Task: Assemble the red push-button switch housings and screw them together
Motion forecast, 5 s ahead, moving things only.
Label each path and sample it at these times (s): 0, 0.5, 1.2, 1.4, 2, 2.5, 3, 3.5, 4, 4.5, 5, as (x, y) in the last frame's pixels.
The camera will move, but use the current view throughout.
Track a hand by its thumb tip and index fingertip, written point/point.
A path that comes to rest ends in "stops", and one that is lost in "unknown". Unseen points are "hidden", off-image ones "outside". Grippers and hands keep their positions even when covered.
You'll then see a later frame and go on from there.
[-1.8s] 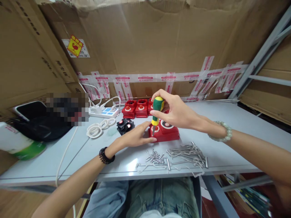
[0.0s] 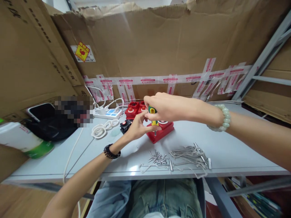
green and yellow screwdriver: (154, 119) (156, 117) (160, 118) (161, 118) (161, 118) (162, 116) (161, 116) (162, 116) (153, 117) (160, 110) (186, 98)
black button plate with pink center: (167, 123) (163, 120) hidden hidden hidden hidden hidden hidden hidden hidden (163, 118)
left hand: (161, 128)/(158, 120) (159, 127)/(161, 126) (160, 128)/(163, 124) (163, 128)/(161, 126) (164, 129)/(165, 124) (165, 129)/(165, 125) (165, 127)/(164, 125) (166, 128)/(162, 126) (166, 128)/(159, 128) (166, 135)/(164, 130) (159, 140)/(156, 139)
right hand: (148, 115)/(152, 112) (150, 112)/(154, 108) (156, 119)/(156, 112) (154, 113)/(159, 111) (154, 120)/(158, 112) (157, 111)/(158, 109) (158, 113)/(162, 108) (158, 114)/(160, 108) (160, 114)/(161, 108) (154, 111)/(159, 105) (175, 98)/(183, 91)

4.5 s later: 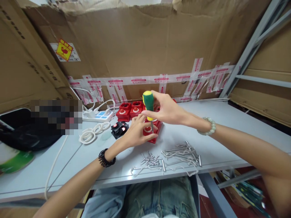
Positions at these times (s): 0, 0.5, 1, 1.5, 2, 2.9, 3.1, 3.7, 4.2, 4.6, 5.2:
green and yellow screwdriver: (149, 110) (173, 98) (172, 107) (170, 117) (167, 122) (192, 109) (191, 110) (191, 110) (190, 111) (186, 113) (183, 115)
red switch housing cover: (152, 129) (151, 125) (151, 125) (148, 128) (147, 128) (167, 105) (169, 104) (168, 105) (167, 106) (166, 111) (165, 118)
white plastic ring: hidden (153, 117) (153, 117) (150, 122) (149, 121) (173, 99) (173, 98) (171, 100) (170, 101) (166, 107) (161, 116)
black button plate with pink center: hidden (153, 118) (153, 118) (150, 123) (149, 123) (152, 124) (150, 126) (117, 127) stops
left hand: (158, 135)/(155, 130) (150, 141)/(148, 140) (151, 138)/(147, 126) (144, 138)/(151, 118) (152, 125)/(151, 117) (149, 125)/(148, 109) (154, 131)/(155, 123) (122, 123)/(123, 123) (108, 126)/(111, 125) (117, 137)/(119, 129) (162, 124)/(163, 107)
right hand: (143, 112)/(148, 105) (163, 98)/(171, 90) (166, 110)/(171, 109) (162, 123)/(162, 118) (159, 133)/(157, 115) (178, 105)/(175, 94) (180, 103)/(178, 94) (178, 105)/(177, 96) (176, 106)/(177, 97) (172, 109)/(172, 100) (168, 125)/(165, 102)

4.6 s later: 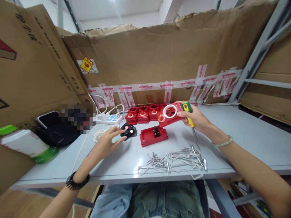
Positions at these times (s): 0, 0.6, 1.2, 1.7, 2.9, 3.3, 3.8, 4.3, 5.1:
green and yellow screwdriver: (189, 116) (185, 118) (173, 128) (175, 124) stops
red switch housing cover: (170, 115) (169, 121) (161, 123) (164, 123) (167, 122) (166, 122) (166, 124) (164, 125) (167, 122)
white plastic ring: (170, 111) (165, 118) (155, 122) (158, 120) (159, 120) (160, 121) (150, 120) (102, 133) (102, 134)
left hand: (126, 137)/(127, 131) (166, 126)/(167, 111) (156, 115)/(159, 121) (154, 118)/(156, 122) (159, 125)/(159, 120) (160, 129)/(160, 114) (150, 114)/(150, 123) (104, 136)/(103, 130) (163, 138)/(162, 113)
right hand: (175, 113)/(176, 105) (171, 127)/(169, 106) (171, 125)/(161, 119) (167, 126)/(165, 112) (166, 129)/(166, 111) (166, 130)/(166, 112) (167, 130)/(165, 114) (166, 131)/(165, 114) (164, 136)/(167, 111)

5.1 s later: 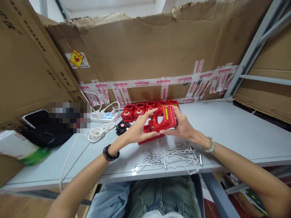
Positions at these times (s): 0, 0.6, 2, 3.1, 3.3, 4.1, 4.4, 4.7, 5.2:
green and yellow screwdriver: (171, 122) (171, 121) (177, 111) (174, 114) (174, 113) (174, 114) (174, 113) (175, 114) (179, 116)
red switch housing cover: (163, 119) (153, 125) (161, 110) (159, 114) (159, 115) (158, 114) (159, 114) (159, 115) (166, 113)
white plastic ring: (96, 133) (96, 133) (96, 133) (96, 133) (96, 133) (96, 130) (106, 119) (132, 110) (156, 114)
black button plate with pink center: (122, 126) (122, 126) (131, 121) (124, 124) stops
left hand: (159, 135)/(158, 109) (151, 136)/(152, 116) (134, 120)/(133, 120) (147, 141)/(146, 116) (146, 138)/(147, 116) (100, 134)/(98, 127) (112, 123)/(109, 113) (136, 115)/(136, 104) (158, 121)/(154, 108)
right hand: (160, 133)/(163, 108) (162, 133)/(158, 113) (167, 119)/(169, 105) (164, 122)/(167, 109) (164, 121)/(167, 108) (164, 121)/(166, 107) (164, 121)/(166, 106) (165, 122)/(166, 105) (166, 125)/(170, 103)

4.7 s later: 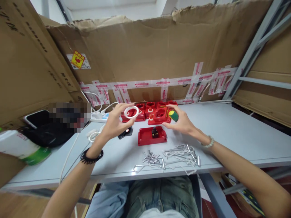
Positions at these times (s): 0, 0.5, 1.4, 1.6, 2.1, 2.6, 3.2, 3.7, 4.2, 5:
green and yellow screwdriver: (174, 116) (178, 119) (180, 125) (180, 125) (180, 126) (178, 127) (175, 129) (177, 127) (179, 124) (176, 125)
red switch housing cover: (159, 116) (165, 115) (167, 122) (167, 122) (167, 123) (165, 122) stops
white plastic ring: (131, 112) (155, 117) (155, 120) stops
left hand: (136, 117)/(135, 106) (157, 123)/(154, 110) (159, 130)/(155, 112) (159, 131)/(156, 112) (159, 132)/(156, 114) (160, 128)/(154, 116) (159, 123)/(154, 119) (160, 127)/(156, 114) (159, 133)/(158, 110) (156, 124)/(158, 112)
right hand: (164, 123)/(165, 107) (165, 126)/(169, 106) (162, 135)/(165, 111) (162, 135)/(165, 111) (162, 137)/(166, 112) (162, 139)/(166, 112) (162, 134)/(165, 114) (161, 136)/(166, 112) (160, 136)/(165, 112) (161, 134)/(164, 111)

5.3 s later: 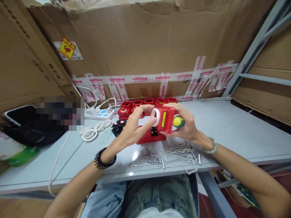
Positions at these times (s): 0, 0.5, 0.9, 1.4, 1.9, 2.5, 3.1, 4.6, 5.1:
green and yellow screwdriver: (179, 122) (179, 121) (182, 120) (183, 121) (186, 130) (180, 115) (179, 115) (182, 108) (181, 109)
red switch housing cover: (165, 119) (166, 118) (170, 120) (171, 124) (175, 133) (157, 119) (154, 118) (161, 107) (160, 108)
white plastic ring: (156, 117) (157, 116) (161, 122) (161, 124) (164, 128) (154, 114) (162, 115) (168, 105) (167, 106)
left hand: (156, 121)/(158, 105) (157, 125)/(160, 108) (158, 128)/(165, 115) (163, 135)/(161, 118) (159, 133)/(169, 123) (156, 133)/(161, 105) (129, 127)/(130, 114) (126, 139)/(128, 131) (125, 123)/(123, 123)
right hand: (162, 132)/(166, 107) (162, 132)/(166, 107) (166, 133)/(168, 111) (168, 133)/(166, 114) (169, 115)/(174, 127) (166, 127)/(163, 102) (166, 129)/(164, 111) (168, 116)/(170, 103) (168, 117)/(170, 104)

